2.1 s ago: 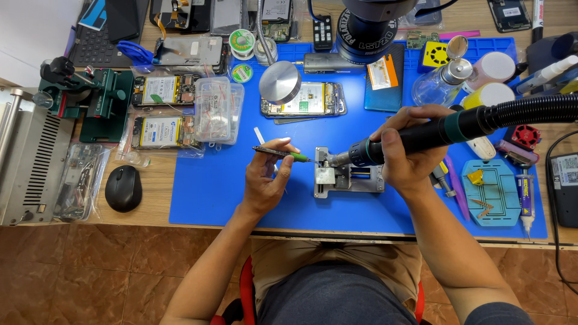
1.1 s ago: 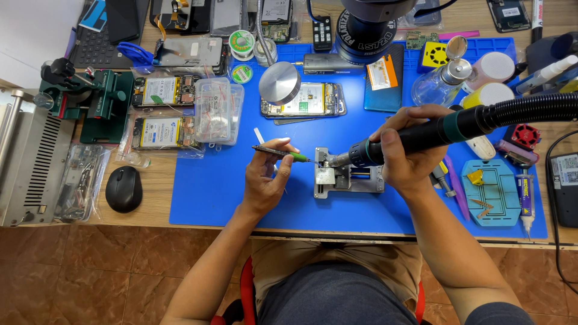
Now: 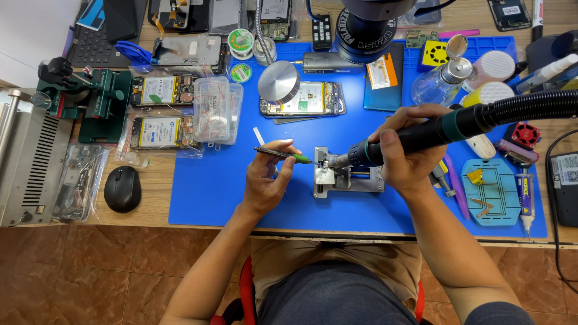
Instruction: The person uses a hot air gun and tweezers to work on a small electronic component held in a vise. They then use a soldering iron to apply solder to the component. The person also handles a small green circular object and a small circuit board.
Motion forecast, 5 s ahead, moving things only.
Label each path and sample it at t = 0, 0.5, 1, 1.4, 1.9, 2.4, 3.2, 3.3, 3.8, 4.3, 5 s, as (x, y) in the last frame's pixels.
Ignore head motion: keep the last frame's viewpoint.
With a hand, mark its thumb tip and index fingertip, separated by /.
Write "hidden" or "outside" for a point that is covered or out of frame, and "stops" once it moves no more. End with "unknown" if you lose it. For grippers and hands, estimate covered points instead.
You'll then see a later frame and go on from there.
black hot air gun: (423, 135) (422, 136) (424, 135) (423, 135) (423, 135) (423, 135) (428, 133) (432, 133) outside outside outside
green-handled metal pick: (286, 155) (286, 156) (284, 157) (284, 155) (284, 154) (283, 152) (275, 148) (275, 148) (269, 148) (270, 147) (275, 148)
left hand: (292, 160)/(291, 143) (291, 159)/(290, 143) (288, 159)/(286, 145) (290, 159)/(288, 144) (290, 157)/(288, 143) (291, 156)/(287, 141) (279, 148)/(276, 137) (279, 148)/(275, 137) (272, 148)/(269, 137) (274, 149)/(270, 139) (273, 149)/(274, 141)
right hand: (384, 130)/(410, 112) (384, 131)/(411, 112) (386, 128)/(413, 109) (387, 127)/(412, 107) (386, 127)/(413, 108) (387, 127)/(413, 108) (393, 125)/(420, 106) (396, 124)/(424, 104) outside outside outside

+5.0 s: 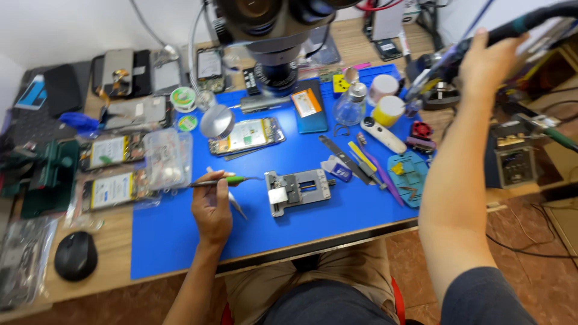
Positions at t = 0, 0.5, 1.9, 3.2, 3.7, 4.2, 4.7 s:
green-handled metal pick: (224, 181) (196, 189) (309, 145) stops
metal tweezers: (230, 196) (230, 196) (219, 180) (238, 168) (220, 164) (208, 164) (199, 179)
tiny silver component: hidden hidden hidden (267, 181) (263, 174) (250, 165) (249, 164)
left hand: (221, 181)/(221, 174) (191, 194)/(191, 186) (228, 181)/(232, 178) (248, 173)/(251, 167) (226, 167)/(229, 162) (216, 165)/(214, 162) (208, 181)/(212, 172)
right hand: (485, 30)/(525, 29) (296, 182)/(294, 180) (314, 157)/(309, 147) (323, 156)/(316, 150) (323, 157)/(316, 149) (322, 157)/(315, 150) (297, 191)/(298, 164)

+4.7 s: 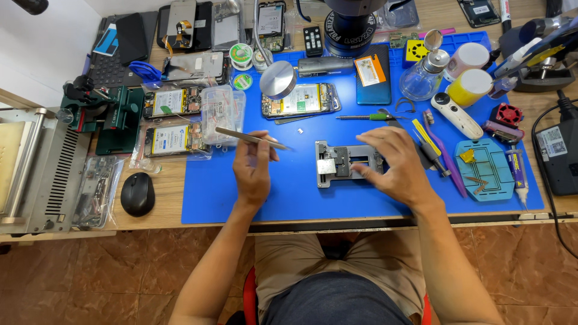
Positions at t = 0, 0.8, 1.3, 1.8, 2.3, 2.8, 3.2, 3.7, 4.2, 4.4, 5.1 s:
metal tweezers: (254, 139) (271, 146) (281, 153) (285, 156) (293, 161) (294, 160) (294, 138) (283, 143) (278, 156) stops
gray metal vise with circuit board: (349, 163) (343, 163) (334, 149) (334, 148) (340, 145) (338, 142) (341, 143) (339, 144) (339, 144) (339, 144) (335, 143)
purple flux syringe: (517, 172) (517, 172) (517, 172) (517, 172) (517, 172) (517, 172) (517, 172) (518, 158) (430, 129) (372, 129) (364, 126)
left hand: (263, 141)/(267, 133) (279, 150)/(284, 144) (280, 145)/(291, 159) (287, 150)/(295, 165) (296, 154)/(301, 170) (296, 154)/(304, 169) (298, 146)/(301, 144) (286, 151)/(279, 147) (310, 152)/(315, 144) (309, 156)/(319, 145) (308, 157)/(320, 149)
right hand: (352, 163)/(359, 135) (345, 185)/(349, 139) (356, 157)/(356, 118) (336, 191)/(360, 129) (350, 179)/(355, 166) (360, 170)/(362, 155) (363, 171)/(365, 155) (513, 151)/(528, 145) (423, 127)/(434, 103) (402, 106)/(363, 111) (374, 102)/(368, 135)

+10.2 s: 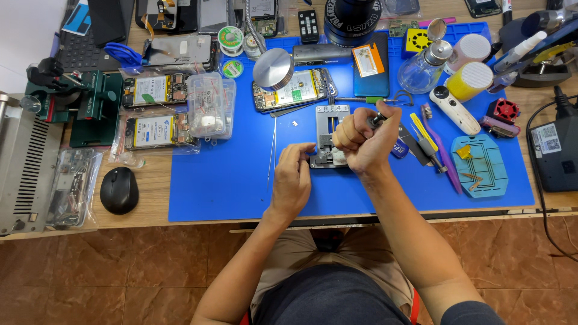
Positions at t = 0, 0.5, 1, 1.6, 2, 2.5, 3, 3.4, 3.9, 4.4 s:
purple flux syringe: (370, 125) (367, 125) (373, 113) (495, 147) (496, 149) (491, 161) stops
small round green spool: (231, 69) (231, 69) (231, 69) (231, 69) (231, 69) (231, 69) (231, 69) (233, 68) (286, 113) (316, 128)
left hand: (300, 157)/(315, 146) (299, 158)/(316, 146) (300, 160)/(317, 147) (305, 156)/(316, 147) (312, 157)/(320, 147) (300, 159)/(308, 149) (284, 145)/(285, 134) (234, 68)/(230, 59) (281, 109)/(272, 110) (315, 124)/(307, 123)
right hand: (380, 101)/(371, 134) (376, 101)/(368, 134) (370, 116)/(367, 83) (486, 142)/(492, 140) (487, 142)/(497, 142) (483, 151)/(506, 135) (340, 129)/(341, 113) (364, 97)/(355, 94) (333, 118)/(331, 115) (330, 126)/(331, 126)

